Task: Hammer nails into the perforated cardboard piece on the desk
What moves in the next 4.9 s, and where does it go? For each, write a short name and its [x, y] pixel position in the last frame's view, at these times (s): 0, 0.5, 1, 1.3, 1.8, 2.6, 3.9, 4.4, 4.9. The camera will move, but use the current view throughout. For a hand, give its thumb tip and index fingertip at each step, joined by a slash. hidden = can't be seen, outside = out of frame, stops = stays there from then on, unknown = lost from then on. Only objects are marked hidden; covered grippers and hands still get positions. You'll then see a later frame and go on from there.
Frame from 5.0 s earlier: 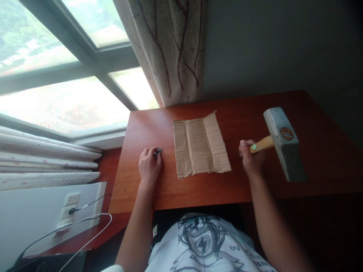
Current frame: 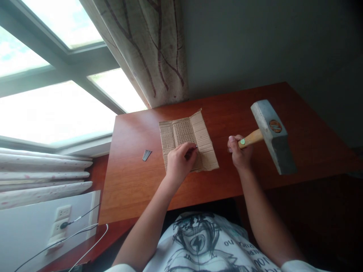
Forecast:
hammer with wooden handle: hidden hidden hidden [226, 131] [220, 148] [221, 149] [222, 148] [218, 152] [223, 148]

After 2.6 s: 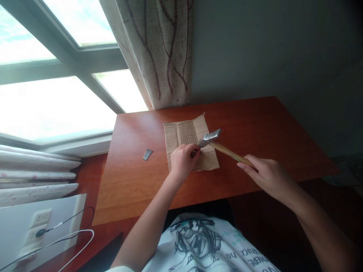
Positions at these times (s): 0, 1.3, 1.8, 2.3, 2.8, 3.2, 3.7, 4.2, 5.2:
hammer with wooden handle: [222, 149] [223, 148] [218, 152] [223, 149] [276, 139] [270, 148] [268, 140] [271, 143] [272, 143]
small metal nail: hidden hidden hidden hidden hidden hidden [148, 155] [151, 153] [156, 153]
left hand: [197, 151]/[198, 151] [197, 157]/[198, 150] [197, 156]/[198, 150] [197, 156]/[198, 150] [171, 157]/[174, 150] [143, 159]/[143, 157] [148, 156]/[148, 157] [150, 155]/[149, 156] [154, 155]/[154, 157]
right hand: [239, 166]/[249, 172] [240, 167]/[249, 175] [236, 167]/[246, 175] [238, 167]/[241, 172] [242, 150]/[246, 164] [237, 143]/[239, 157] [237, 139]/[237, 153] stops

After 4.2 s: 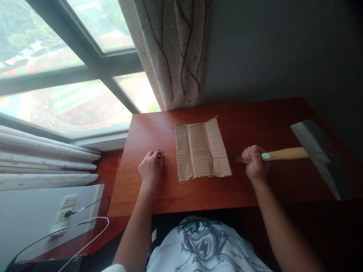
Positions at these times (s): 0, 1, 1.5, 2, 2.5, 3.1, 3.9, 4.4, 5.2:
hammer with wooden handle: [296, 153] [296, 154] [292, 154] [286, 154] [291, 154] [291, 154] [295, 155] stops
small metal nail: [162, 153] [167, 154] [194, 151] [206, 151] stops
left hand: [161, 155]/[160, 156] [165, 155]/[165, 157] [194, 154]/[193, 151] [206, 153]/[208, 153] stops

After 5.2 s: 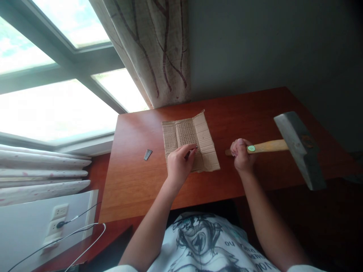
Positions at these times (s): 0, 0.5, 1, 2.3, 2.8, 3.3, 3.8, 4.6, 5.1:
hammer with wooden handle: [279, 145] [278, 144] [277, 144] [231, 133] [225, 148] [222, 149] [217, 150] [224, 150] [219, 151]
right hand: [241, 140]/[240, 155] [240, 140]/[239, 155] [239, 140]/[238, 154] [236, 153]/[244, 159] [239, 165]/[250, 172] [237, 165]/[251, 173] [234, 166]/[248, 174] [237, 167]/[252, 176] [232, 167]/[248, 175]

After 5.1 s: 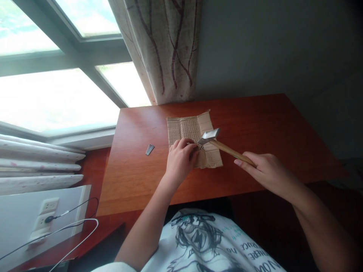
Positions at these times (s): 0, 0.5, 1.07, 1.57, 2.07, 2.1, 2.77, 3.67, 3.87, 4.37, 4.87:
hammer with wooden handle: [223, 147] [223, 148] [219, 148] [223, 150] [304, 142] [314, 142] [277, 127] [271, 134] stops
left hand: [196, 151]/[198, 147] [196, 151]/[198, 147] [196, 151]/[198, 147] [196, 151]/[198, 148] [195, 152]/[198, 146] [193, 151]/[196, 145] [147, 156]/[149, 154] [152, 152]/[152, 151] [153, 152]/[153, 151] [153, 151]/[153, 151] [154, 152]/[153, 155]
right hand: [235, 162]/[250, 171] [234, 162]/[248, 171] [232, 164]/[244, 172] [233, 164]/[245, 172] [257, 143]/[260, 159] [258, 141]/[261, 157] [246, 131]/[245, 145] [240, 133]/[240, 148] stops

